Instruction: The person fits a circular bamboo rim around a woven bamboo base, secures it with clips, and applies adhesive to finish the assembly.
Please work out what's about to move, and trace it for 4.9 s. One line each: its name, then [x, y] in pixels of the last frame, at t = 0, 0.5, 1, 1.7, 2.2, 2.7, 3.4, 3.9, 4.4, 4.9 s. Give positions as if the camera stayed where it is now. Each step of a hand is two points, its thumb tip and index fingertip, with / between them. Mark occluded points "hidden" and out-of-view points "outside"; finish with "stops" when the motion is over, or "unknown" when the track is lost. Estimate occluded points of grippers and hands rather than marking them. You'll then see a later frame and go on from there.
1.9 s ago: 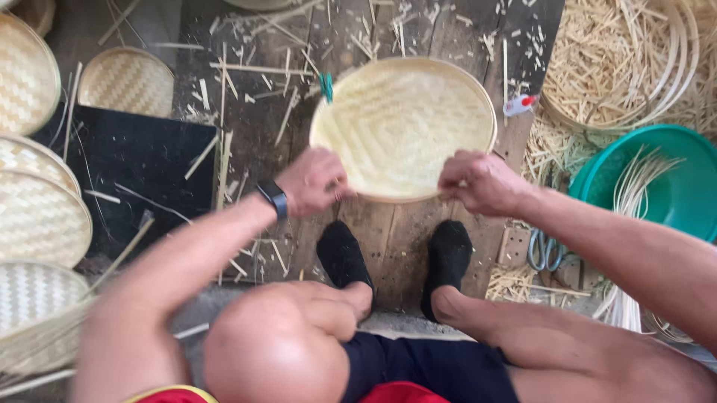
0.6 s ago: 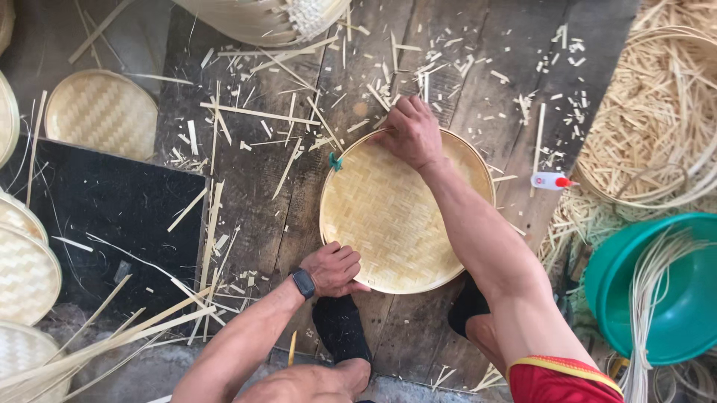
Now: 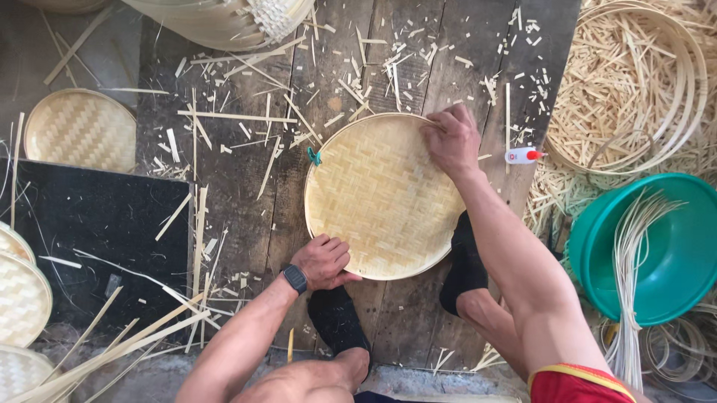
round woven bamboo tray with rim: [389, 196] [393, 196] [390, 195] [387, 192] [385, 178] [388, 180] [390, 185] [390, 174] [396, 177] [391, 172]
left hand: [359, 278]/[338, 263] [361, 278]/[340, 261] [362, 277]/[341, 261] [364, 274]/[346, 262] [367, 270]/[347, 261] [354, 270]/[340, 258] [351, 268]/[336, 250] [360, 260]/[357, 251] [360, 264]/[350, 253] [357, 258]/[356, 251]
right hand: [423, 123]/[427, 114] [376, 105]/[385, 108] [440, 130]/[449, 128] [427, 219]/[430, 207] [399, 266]/[401, 256] [399, 273]/[403, 270] [315, 151]/[308, 146] [362, 270]/[366, 252] [369, 268]/[371, 266] [389, 262]/[382, 258]

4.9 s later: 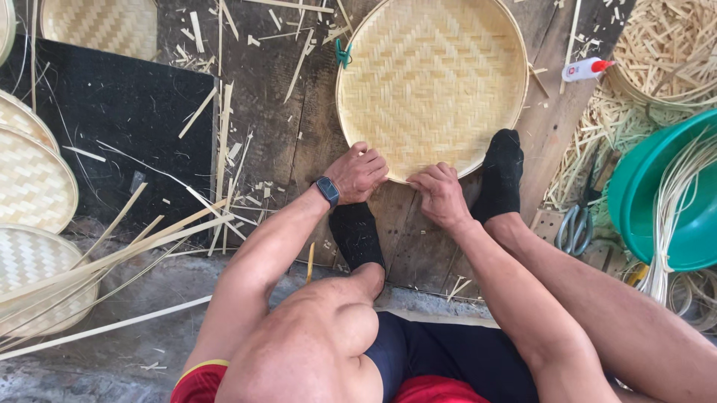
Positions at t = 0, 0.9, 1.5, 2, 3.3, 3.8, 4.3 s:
round woven bamboo tray with rim: [432, 85] [423, 82] [423, 88] [426, 88] [423, 89] stops
right hand: [416, 185]/[410, 181] [368, 123]/[365, 94] [334, 73]/[338, 68] outside outside [504, 46]/[517, 43] [500, 93]/[517, 81]

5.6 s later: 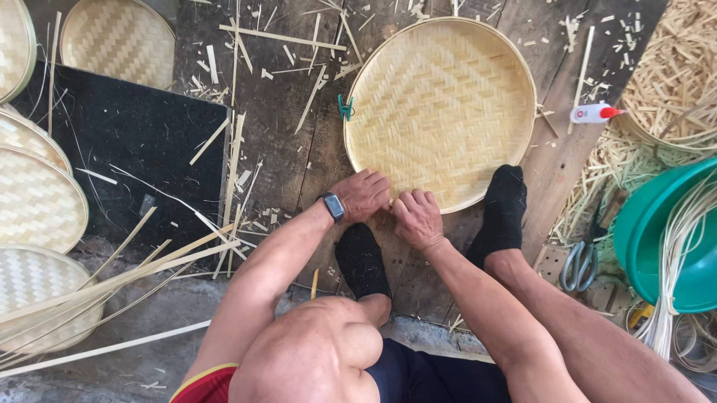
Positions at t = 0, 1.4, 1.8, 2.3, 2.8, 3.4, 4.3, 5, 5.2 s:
round woven bamboo tray with rim: [440, 115] [438, 115] [439, 116] [438, 117] [434, 112] [427, 118] stops
left hand: [385, 206]/[379, 196] [374, 193]/[371, 189] [381, 199]/[374, 195] [379, 194]/[377, 192] [388, 210]/[391, 205] [376, 202]/[370, 193] [380, 194]/[377, 189] [357, 186]/[363, 174] [354, 185]/[360, 170]
right hand: [397, 213]/[399, 211] [400, 209]/[405, 208] [399, 212]/[403, 205] [407, 209]/[411, 198] [386, 212]/[394, 185] [386, 210]/[392, 208] [392, 198]/[392, 198] stops

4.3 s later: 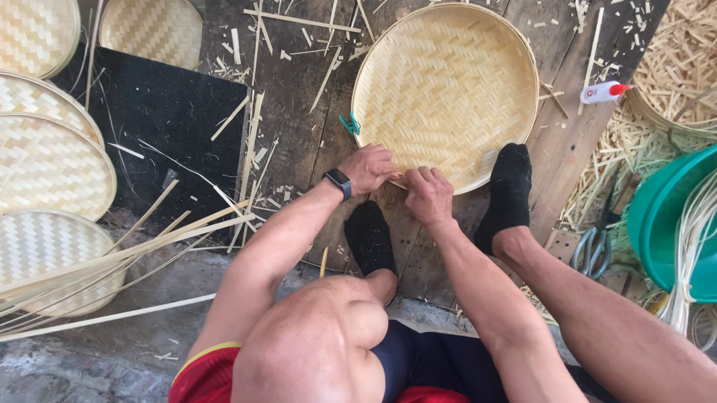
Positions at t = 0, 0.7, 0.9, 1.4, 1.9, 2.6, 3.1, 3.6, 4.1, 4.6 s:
green plastic clip: [351, 124] [351, 124] [351, 124] [351, 124] [351, 124] [351, 124] [351, 124] [352, 76] [350, 103] [350, 103]
left hand: [396, 177]/[394, 172] [373, 169]/[380, 158] [370, 168]/[377, 154] [372, 158]/[359, 155] [373, 153]/[363, 155] [395, 173]/[406, 173] [399, 181]/[403, 179] [434, 171]/[436, 154] [386, 179]/[379, 169] [390, 170]/[388, 172]
right hand: [408, 181]/[408, 181] [405, 178]/[411, 177] [404, 178]/[411, 178] [402, 181]/[411, 182] [402, 179]/[410, 181] [447, 195]/[447, 189] [448, 191]/[448, 182] [450, 172]/[459, 160] [422, 194]/[429, 186] [409, 188]/[424, 182]

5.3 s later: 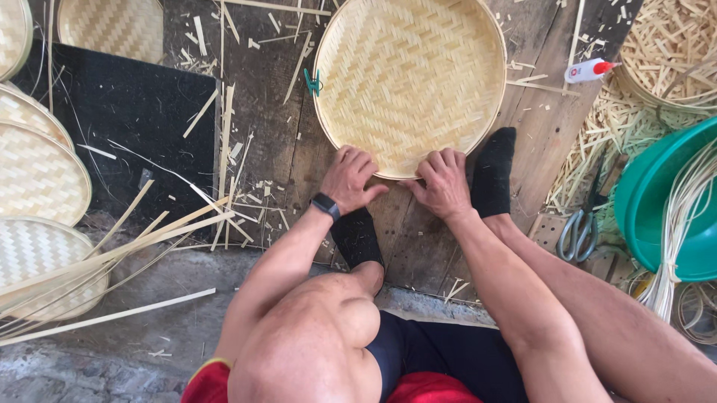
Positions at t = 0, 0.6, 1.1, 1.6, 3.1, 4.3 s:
round woven bamboo tray with rim: [410, 84] [410, 74] [410, 74] [413, 79] [401, 121] [401, 130]
green plastic clip: [313, 83] [313, 83] [313, 83] [332, 37] [441, 20] [431, 79]
left hand: [385, 181]/[371, 168] [339, 151]/[324, 139] [245, 163]/[216, 155] [359, 133]/[342, 120] [353, 53]/[332, 49] [454, 125]/[447, 98]
right hand: [404, 187]/[420, 175] [458, 149]/[469, 142] [574, 171]/[587, 152] [501, 147]/[512, 131] [456, 80]/[488, 46] [486, 87]/[491, 81]

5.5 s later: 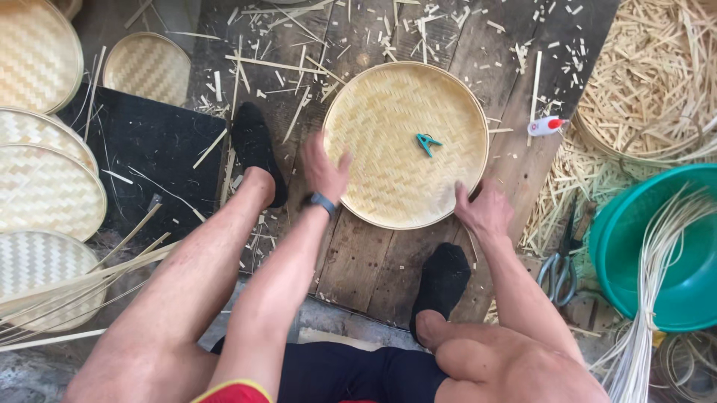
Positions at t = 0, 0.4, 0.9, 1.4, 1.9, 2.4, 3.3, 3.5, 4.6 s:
round woven bamboo tray with rim: [404, 146] [404, 170] [402, 173] [401, 174] [405, 158] [426, 164] [445, 181] [467, 167] outside
green plastic clip: [427, 143] [427, 143] [427, 143] [427, 143] [426, 155] [552, 170] [496, 203] [570, 155] [434, 258]
left hand: [355, 159]/[334, 139] [345, 167]/[322, 172] [347, 166]/[324, 145] [355, 148]/[341, 135] [344, 120]/[342, 108] [346, 148]/[348, 120] [462, 189]/[478, 174] [461, 163]/[466, 116] outside
right hand: [460, 182]/[477, 183] [476, 152]/[491, 164] [475, 163]/[489, 175] [477, 172]/[486, 184] [428, 165]/[437, 149] [501, 177]/[525, 140] [465, 193]/[473, 171] [556, 139]/[559, 138] [425, 256]/[426, 256]

